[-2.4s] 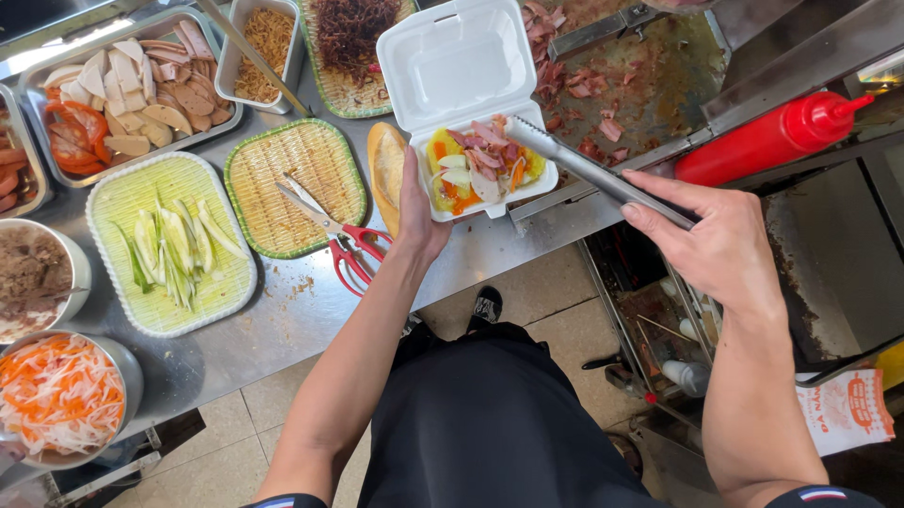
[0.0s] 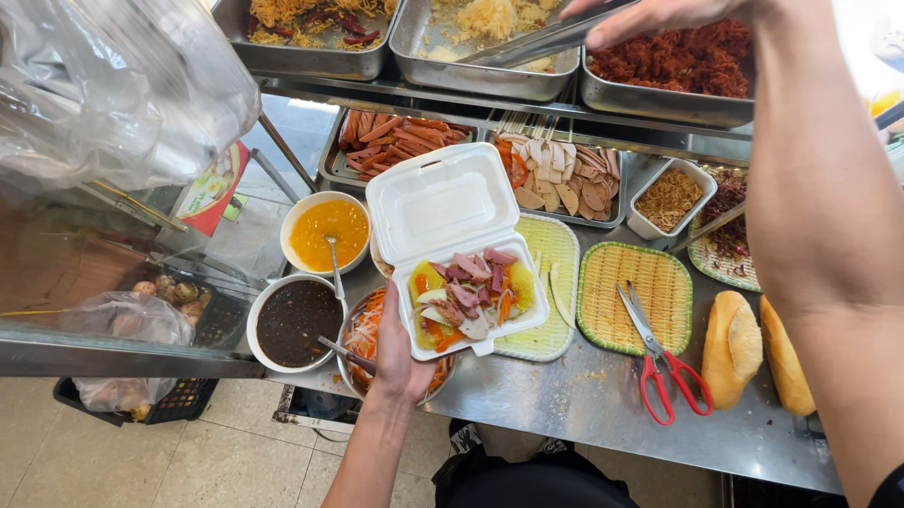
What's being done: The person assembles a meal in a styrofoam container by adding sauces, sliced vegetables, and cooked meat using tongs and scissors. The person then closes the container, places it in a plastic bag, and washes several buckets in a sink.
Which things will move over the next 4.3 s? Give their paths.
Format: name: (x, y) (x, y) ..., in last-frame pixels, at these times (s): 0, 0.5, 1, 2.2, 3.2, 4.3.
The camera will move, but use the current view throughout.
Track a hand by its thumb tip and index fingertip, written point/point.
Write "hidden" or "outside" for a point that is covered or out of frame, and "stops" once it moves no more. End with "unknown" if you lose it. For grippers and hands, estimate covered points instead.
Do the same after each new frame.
white styrofoam clamshell container: (453, 254) (421, 244) (433, 249) (466, 258) (469, 255) (431, 228)
metal tongs: (554, 37) (529, 25) hidden (608, 311) (618, 331) hidden
portion of shredded chicken: hidden hidden hidden (484, 296) (493, 291) (458, 270)
left hand: (392, 281)/(433, 260) (359, 279)/(398, 253) (374, 285)/(414, 258) (462, 307)/(462, 272) (467, 316)/(466, 279) (381, 275)/(419, 247)
right hand: (592, 20)/(589, 16) (564, 29)/(592, 25) (631, 55)/(656, 45) (644, 343)/(640, 300) (656, 370)/(650, 324) unknown

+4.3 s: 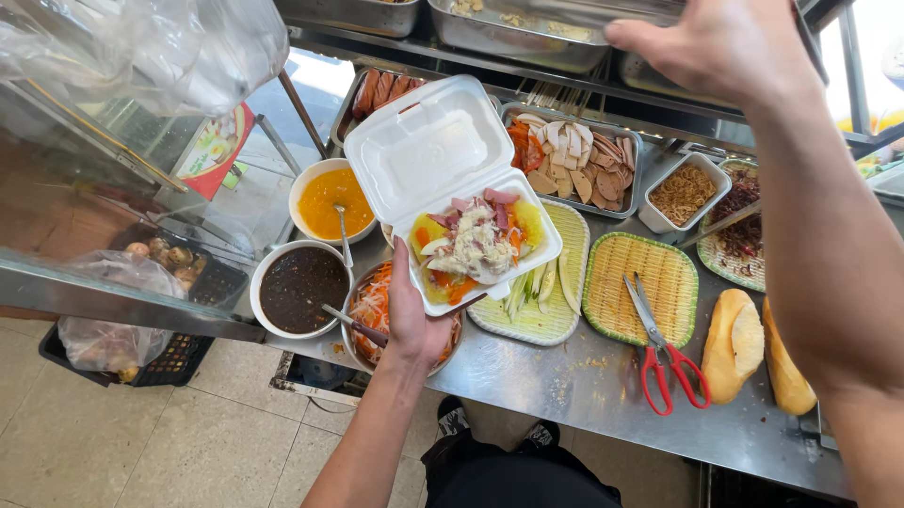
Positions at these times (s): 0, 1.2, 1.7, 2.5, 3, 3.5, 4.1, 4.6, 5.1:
white styrofoam clamshell container: (452, 198) (519, 234) (601, 238) (591, 230) (599, 231) (597, 230) (624, 218) (653, 235) (647, 259)
metal tongs: hidden (676, 290) (836, 295) (717, 219) (706, 219) (728, 230) (740, 275) (798, 309) (837, 311)
portion of shredded chicken: (476, 243) (535, 276) (616, 276) (604, 269) (610, 269) (611, 265) (633, 254) (661, 273) (657, 295)
pinch of fried shallots: hidden hidden hidden hidden hidden (691, 199) (665, 227) (694, 258) (657, 287)
left hand: (398, 241)/(437, 217) (459, 256)/(502, 238) (547, 261)/(583, 246) (538, 252)/(571, 240) (545, 245)/(580, 240) (546, 241)/(581, 236) (577, 224)/(614, 219) (604, 238)/(656, 234) (592, 282)/(625, 265)

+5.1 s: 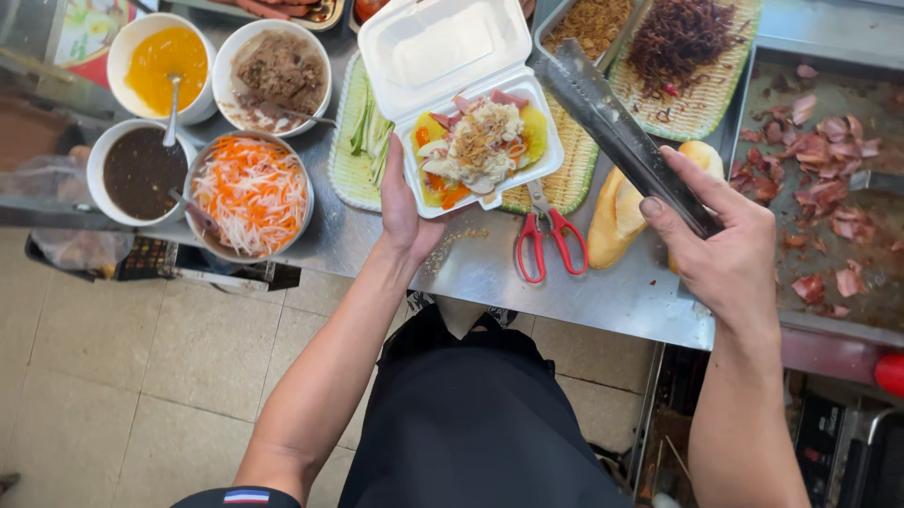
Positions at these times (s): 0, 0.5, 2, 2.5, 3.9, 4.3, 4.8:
white styrofoam clamshell container: (463, 102) (291, 163) (59, 317) (25, 318) outside outside outside
metal tongs: (631, 141) (527, 164) (543, 159) stops
metal ladle with brown handle: (191, 209) hidden (145, 123) (95, 173) (22, 275) outside (114, 202)
portion of shredded chicken: (480, 147) (335, 197) (113, 328) (71, 304) (5, 335) outside (46, 349)
pinch of fried shallots: (479, 137) (331, 186) (106, 319) (63, 293) outside outside (34, 343)
left hand: (391, 136)/(444, 112) (238, 236)/(280, 188) (37, 399)/(64, 342) (15, 402)/(42, 338) outside outside outside
right hand: (639, 204)/(659, 158) (527, 204)/(541, 176) (170, 108)/(170, 94) (125, 137)/(131, 135) (81, 310)/(89, 256) (52, 304)/(63, 274) (166, 226)/(156, 205)

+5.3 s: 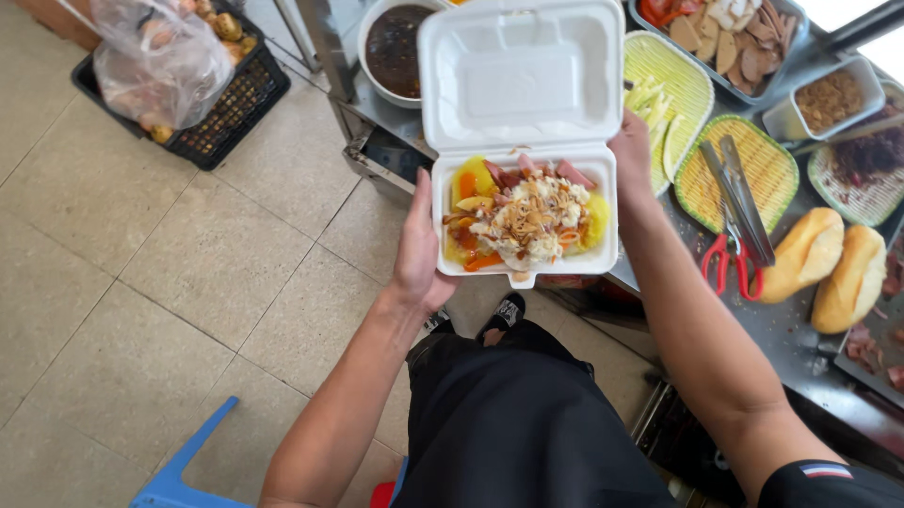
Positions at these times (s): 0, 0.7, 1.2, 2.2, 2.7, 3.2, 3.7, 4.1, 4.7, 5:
white styrofoam clamshell container: (521, 151) (804, 232) (827, 234) (682, 251) (687, 267) stops
metal ladle with brown handle: (470, 77) (473, 96) stops
clear plastic bag: hidden hidden hidden hidden hidden hidden hidden hidden (747, 193) (718, 176)
clear plastic bag: hidden hidden hidden hidden hidden hidden hidden hidden (867, 216) (843, 221)
left hand: (425, 177)/(480, 165) (752, 205)/(749, 196) (781, 221)/(794, 212) (621, 203)/(620, 192) (665, 142)/(682, 125) outside outside outside (795, 152)/(774, 147) (715, 135)/(694, 134)
right hand: (586, 106)/(566, 103) (855, 230)/(797, 214) (876, 248)/(827, 218) (685, 265)/(717, 231) (681, 219)/(696, 154) outside outside unknown

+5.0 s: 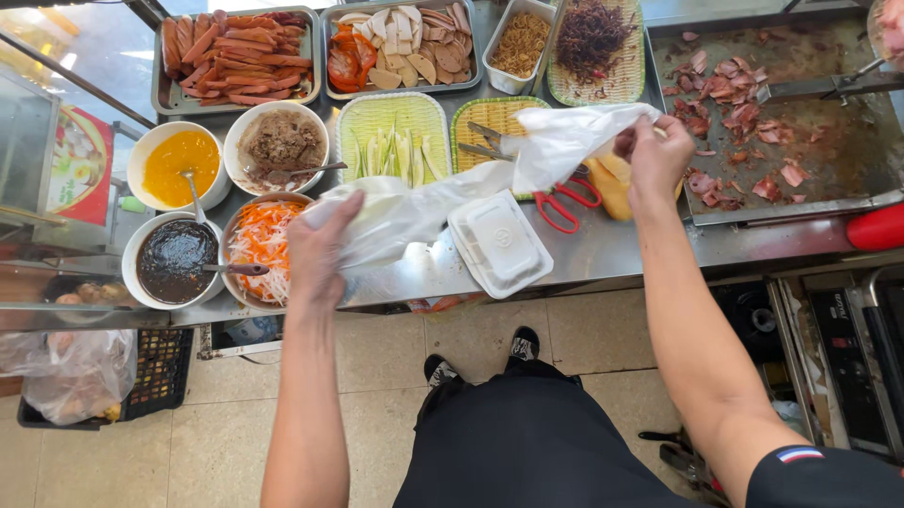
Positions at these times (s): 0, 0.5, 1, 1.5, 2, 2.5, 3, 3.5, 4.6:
white styrofoam clamshell container: (500, 244) (500, 244) (500, 244) (500, 244) (500, 244) (500, 244) (498, 238) (524, 236) (517, 206)
clear plastic bag: (403, 214) (412, 281) (479, 195) (505, 224) (440, 196) (422, 205) (399, 245) (417, 233) (514, 224)
clear plastic bag: (572, 138) (544, 97) stops
left hand: (361, 199)/(363, 199) (451, 222)/(447, 239) (362, 213)/(443, 189) (469, 217)/(467, 215) (344, 207)/(343, 210) (342, 223)/(331, 208) (353, 242)/(341, 232) (355, 182)/(367, 182) (429, 224)/(448, 201)
right hand: (642, 117)/(639, 120) (463, 227)/(458, 162) (562, 132)/(551, 138) (544, 177)/(566, 146) (540, 178)/(549, 175) (490, 157)/(482, 131) (507, 233)/(530, 213) (549, 235)/(533, 229) (526, 230)/(521, 220)

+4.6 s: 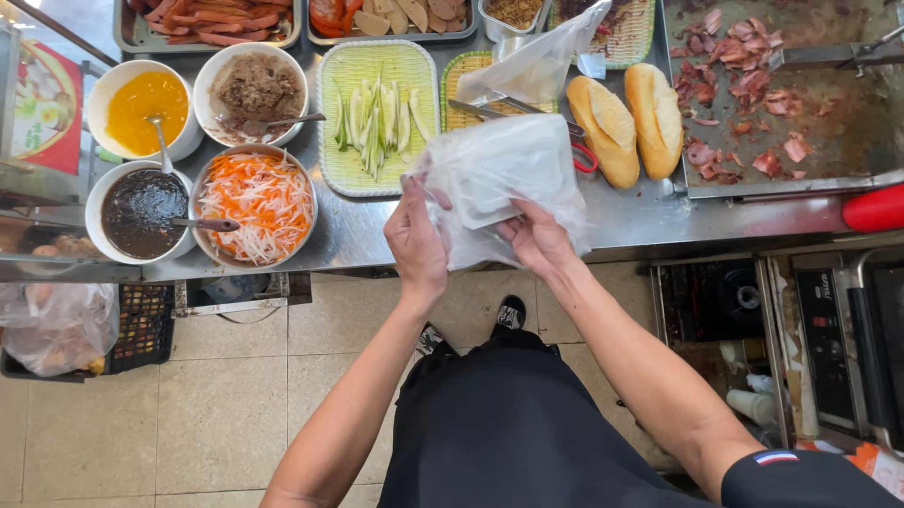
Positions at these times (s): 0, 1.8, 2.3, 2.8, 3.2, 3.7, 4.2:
clear plastic bag: (501, 190) hidden hidden hidden (532, 215) stops
white plastic spoon: hidden hidden hidden hidden outside (769, 145) (549, 169)
left hand: (406, 185)/(429, 161) outside outside outside outside (705, 86)/(761, 102) (519, 192)/(485, 168)

